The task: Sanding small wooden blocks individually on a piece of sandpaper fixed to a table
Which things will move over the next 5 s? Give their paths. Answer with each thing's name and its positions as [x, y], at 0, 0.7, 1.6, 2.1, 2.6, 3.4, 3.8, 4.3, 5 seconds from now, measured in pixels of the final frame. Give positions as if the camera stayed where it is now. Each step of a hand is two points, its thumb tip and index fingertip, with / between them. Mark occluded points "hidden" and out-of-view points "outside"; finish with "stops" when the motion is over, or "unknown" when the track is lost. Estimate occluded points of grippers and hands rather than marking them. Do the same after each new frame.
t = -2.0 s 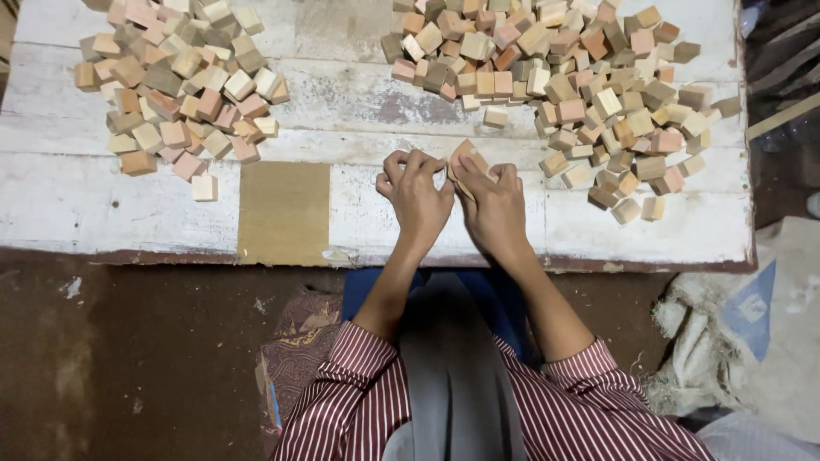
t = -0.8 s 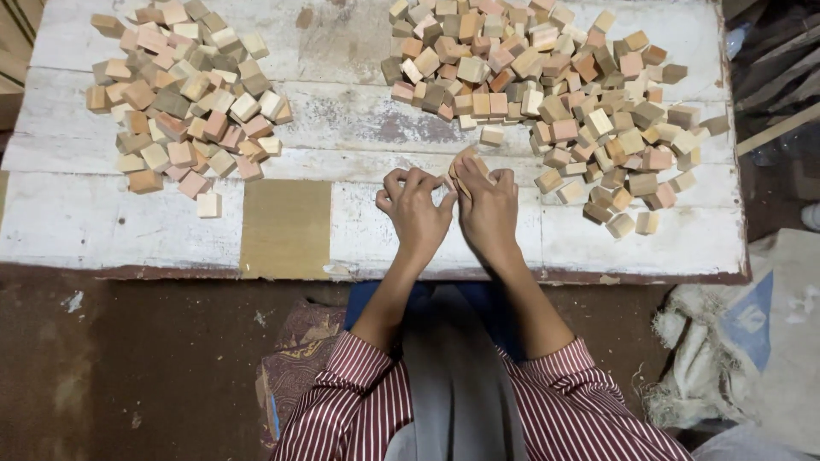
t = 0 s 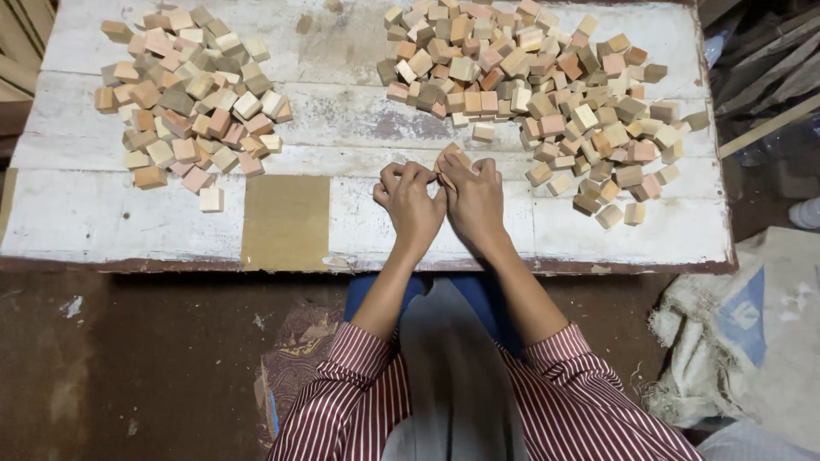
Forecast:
folded sandpaper piece: [451, 160] [457, 166] [346, 121] [311, 107] [506, 129] [474, 155] [467, 155] [460, 169] [459, 158]
pink wooden block: hidden hidden [328, 137] [243, 120] stops
pale cream wooden block: [483, 131] [483, 131] [483, 131] [483, 131] [482, 133] [453, 166] [451, 174] [445, 184] [447, 182]
left hand: [441, 190]/[434, 182] [441, 191]/[436, 183] [337, 158]/[310, 135] [306, 145]/[268, 122] [485, 156]/[472, 136] [453, 183]/[443, 167] [451, 187]/[438, 175] [444, 190]/[441, 179] [445, 190]/[441, 181]
right hand: [440, 178]/[439, 165] [446, 186]/[445, 171] [358, 117]/[346, 105] [326, 101]/[314, 93] [529, 128]/[520, 117] [479, 157]/[471, 138] [463, 176]/[463, 153] [447, 192]/[448, 177] [445, 178]/[447, 166]

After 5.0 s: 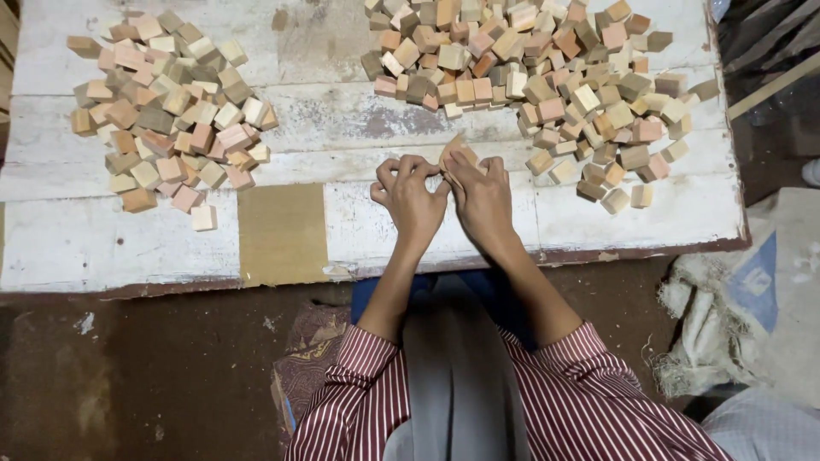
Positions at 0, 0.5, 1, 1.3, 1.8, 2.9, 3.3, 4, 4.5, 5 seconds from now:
folded sandpaper piece: [456, 152] [462, 166] [460, 166] [460, 165] [461, 164] [459, 159] [456, 154] [462, 131] [466, 162] [468, 160]
right hand: [443, 175]/[443, 161] [449, 192]/[451, 176] [448, 190]/[450, 174] [449, 191]/[449, 175] [449, 187]/[450, 171] [447, 182]/[447, 165] [445, 177]/[444, 162] [477, 129]/[464, 118] [473, 162]/[460, 148] [473, 174]/[464, 154]

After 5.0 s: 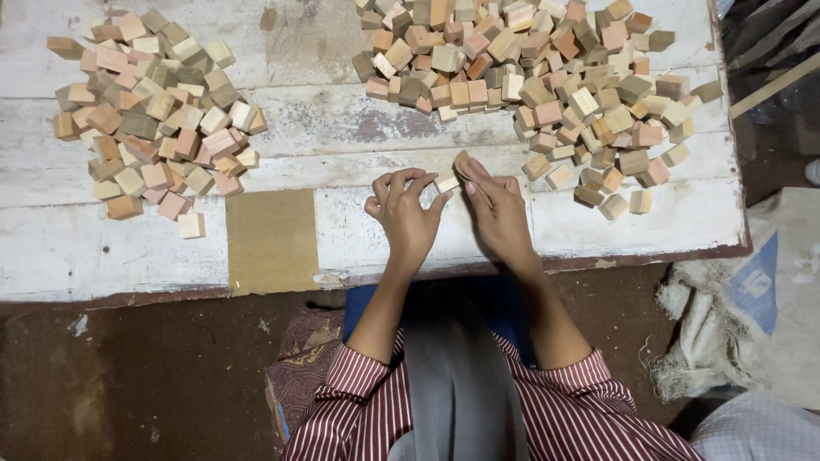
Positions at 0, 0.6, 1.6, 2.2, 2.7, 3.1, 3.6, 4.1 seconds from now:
folded sandpaper piece: [464, 168] [455, 176] [456, 155] [453, 172] [452, 154] [454, 154] [450, 157] [453, 174]
right hand: [469, 183]/[460, 162] [442, 208]/[441, 185] [444, 179]/[443, 161] [443, 201]/[441, 179] [443, 175]/[444, 159] [446, 176]/[443, 159] [437, 182]/[436, 166] [443, 205]/[439, 185]

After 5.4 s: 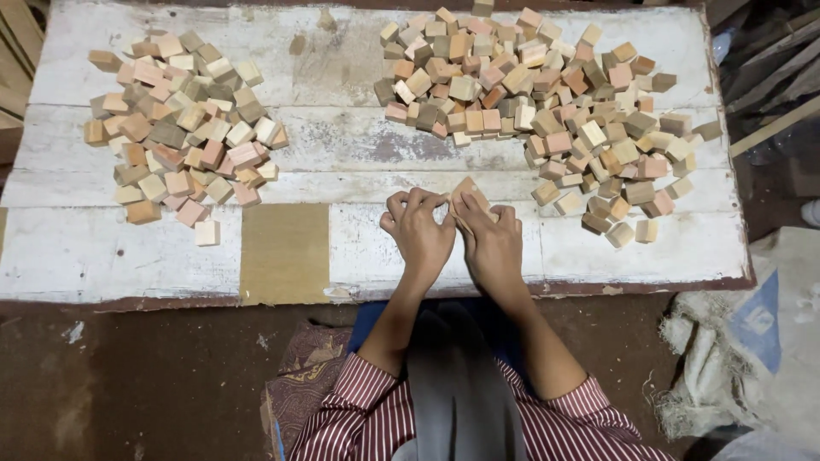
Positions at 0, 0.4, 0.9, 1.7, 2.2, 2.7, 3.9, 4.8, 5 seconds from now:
folded sandpaper piece: [466, 195] [466, 199] [465, 182] [464, 188] [462, 176] [464, 179] [315, 137] [474, 169] [559, 181]
pale cream wooden block: hidden hidden hidden hidden hidden hidden [306, 163] [230, 138] [230, 138]
left hand: [453, 211]/[446, 207] [452, 213]/[445, 207] [454, 213]/[446, 204] [454, 212]/[445, 205] [453, 215]/[446, 204] [452, 215]/[446, 205] [314, 183]/[291, 170] [457, 208]/[449, 170] [522, 215]/[512, 189]
right hand: [457, 223]/[454, 203] [456, 228]/[455, 210] [458, 205]/[456, 187] [454, 210]/[453, 193] [451, 198]/[449, 184] [453, 206]/[451, 186] [337, 138]/[321, 121] [495, 179]/[483, 162] [577, 189]/[556, 178]

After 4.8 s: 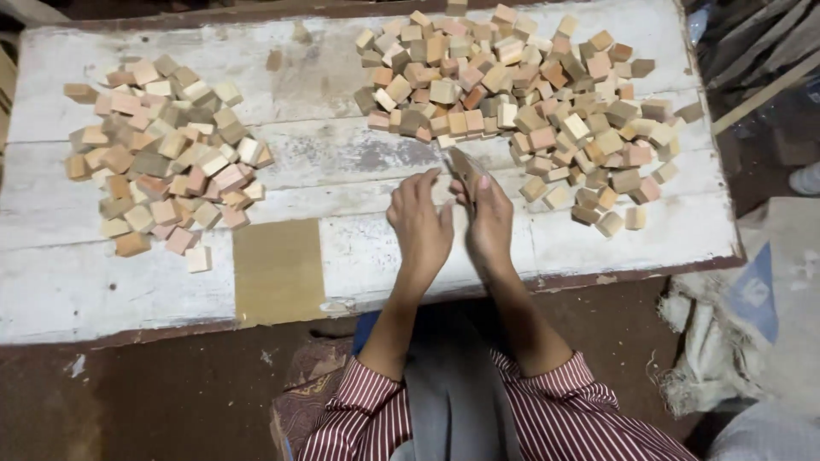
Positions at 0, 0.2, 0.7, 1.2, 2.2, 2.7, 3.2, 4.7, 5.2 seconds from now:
folded sandpaper piece: [463, 170] [548, 176] [542, 175] [468, 187] [460, 195] [456, 182] [456, 181] [474, 187] [457, 201]
tan wooden block: [533, 188] [527, 189] [510, 191] [451, 199] [444, 205] hidden hidden [453, 197] [453, 197]
left hand: [449, 211]/[438, 174] [514, 211]/[503, 187] [507, 206]/[496, 192] [450, 219]/[436, 193] [445, 215]/[440, 202] stops
right hand: [484, 179]/[472, 163] [566, 184]/[545, 173] [564, 187]/[549, 164] [470, 206]/[466, 183] [450, 221]/[449, 204] [445, 204]/[442, 188] [445, 205]/[444, 188] [485, 195]/[480, 178] [461, 230]/[457, 197]

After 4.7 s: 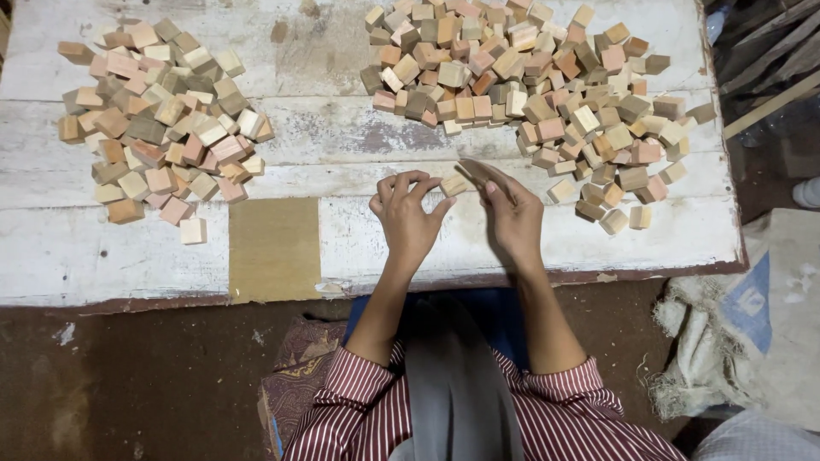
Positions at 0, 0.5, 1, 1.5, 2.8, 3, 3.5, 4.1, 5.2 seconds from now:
folded sandpaper piece: [475, 175] [457, 189] [471, 181] [456, 190] [453, 179] [455, 187] [456, 182] [456, 186] [453, 188]
right hand: [486, 184]/[482, 166] [459, 218]/[457, 185] [480, 194]/[464, 167] [464, 215]/[456, 187] [450, 193]/[450, 172] [450, 210]/[449, 185] [452, 198]/[454, 178] [450, 207]/[451, 189] [452, 207]/[451, 189]

